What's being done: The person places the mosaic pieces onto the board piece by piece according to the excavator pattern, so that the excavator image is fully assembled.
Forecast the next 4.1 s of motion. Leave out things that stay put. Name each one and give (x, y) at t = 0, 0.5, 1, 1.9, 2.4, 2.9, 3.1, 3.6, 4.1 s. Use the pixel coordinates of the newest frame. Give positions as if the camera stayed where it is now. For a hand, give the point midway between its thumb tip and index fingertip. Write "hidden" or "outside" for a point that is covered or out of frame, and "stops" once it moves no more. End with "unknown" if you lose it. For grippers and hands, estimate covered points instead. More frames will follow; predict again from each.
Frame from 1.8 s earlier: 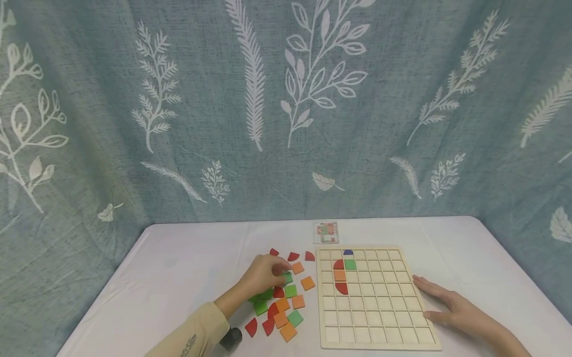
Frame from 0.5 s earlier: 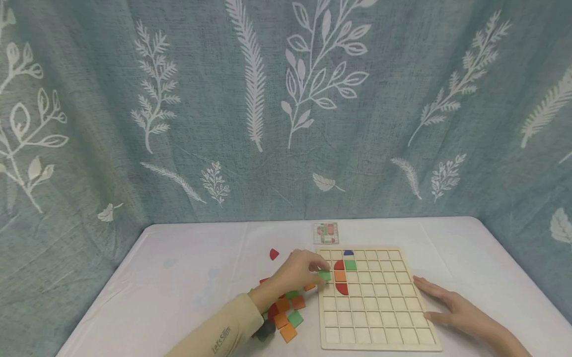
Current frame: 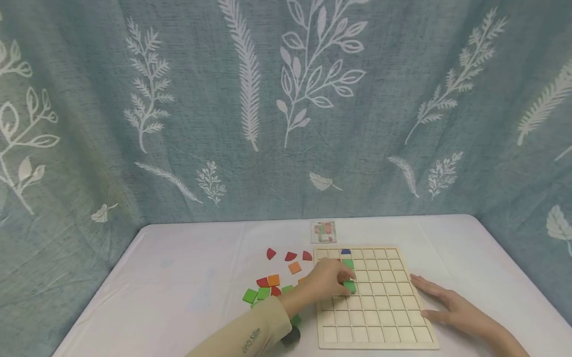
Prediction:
green square tile: (249, 296) (249, 296) (249, 296) (249, 296) (249, 296) (250, 298) (250, 297) (254, 286) (300, 281)
left hand: (340, 282) (344, 285) (344, 286) (274, 273) (246, 284) (247, 290) (248, 291) (254, 281) (296, 277)

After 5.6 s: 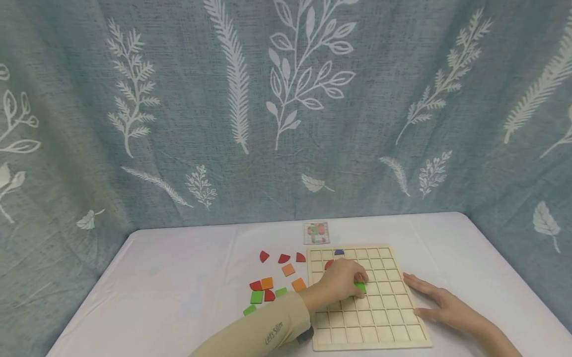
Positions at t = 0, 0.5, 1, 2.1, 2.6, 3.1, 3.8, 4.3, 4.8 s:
green square tile: (256, 297) (256, 297) (256, 297) (258, 297) (258, 296) (259, 285) (314, 271) (347, 267) (357, 276)
left hand: (351, 286) (328, 261) (275, 270) (252, 292) (255, 294) (254, 283) (307, 270) (340, 266) (349, 272)

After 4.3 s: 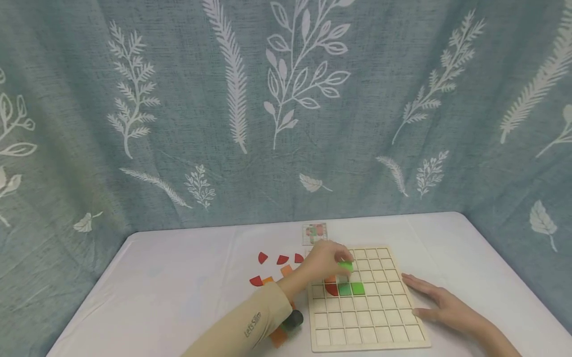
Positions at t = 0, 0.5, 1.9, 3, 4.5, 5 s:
green square tile: (346, 267) (356, 275) stops
green square tile: (248, 315) (248, 315) hidden (250, 312) (269, 280) (317, 266)
left hand: (338, 266) (347, 272) (320, 260) (247, 306) (265, 276) (311, 263)

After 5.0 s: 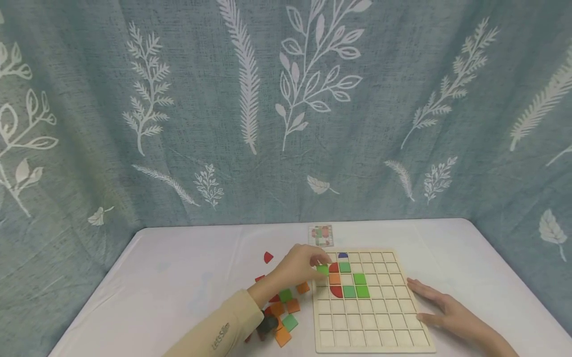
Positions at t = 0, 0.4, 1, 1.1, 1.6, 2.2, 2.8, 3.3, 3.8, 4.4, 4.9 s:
green square tile: (323, 270) (344, 263) (355, 266) stops
left hand: (316, 267) (337, 260) (345, 263) (346, 264) (350, 265) (338, 253) (300, 255) (287, 265) (286, 270) (286, 266) (292, 260)

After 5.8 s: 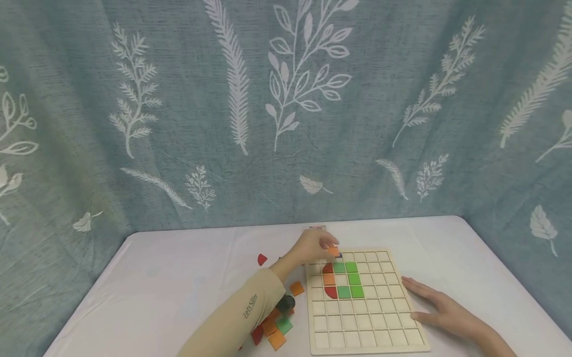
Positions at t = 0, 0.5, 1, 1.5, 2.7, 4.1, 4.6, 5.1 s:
orange square tile: (333, 252) (349, 256) stops
red quarter-circle tile: (261, 260) (261, 260) (261, 260) (261, 260) (261, 260) (262, 256) (265, 253) (283, 252)
left hand: (324, 248) (338, 253) (339, 253) (341, 250) (262, 242) (257, 252) (259, 249) (276, 248)

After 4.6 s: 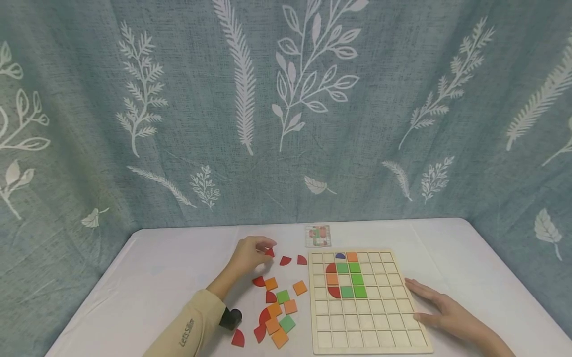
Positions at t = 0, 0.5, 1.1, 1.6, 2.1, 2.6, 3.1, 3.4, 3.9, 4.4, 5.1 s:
red quarter-circle tile: (269, 253) (287, 251) (331, 255) (359, 256) (366, 255) stops
left hand: (263, 249) (280, 248) (324, 253) (350, 254) (356, 253) (354, 253) (356, 254) (352, 250) (299, 240) (273, 248) (286, 252)

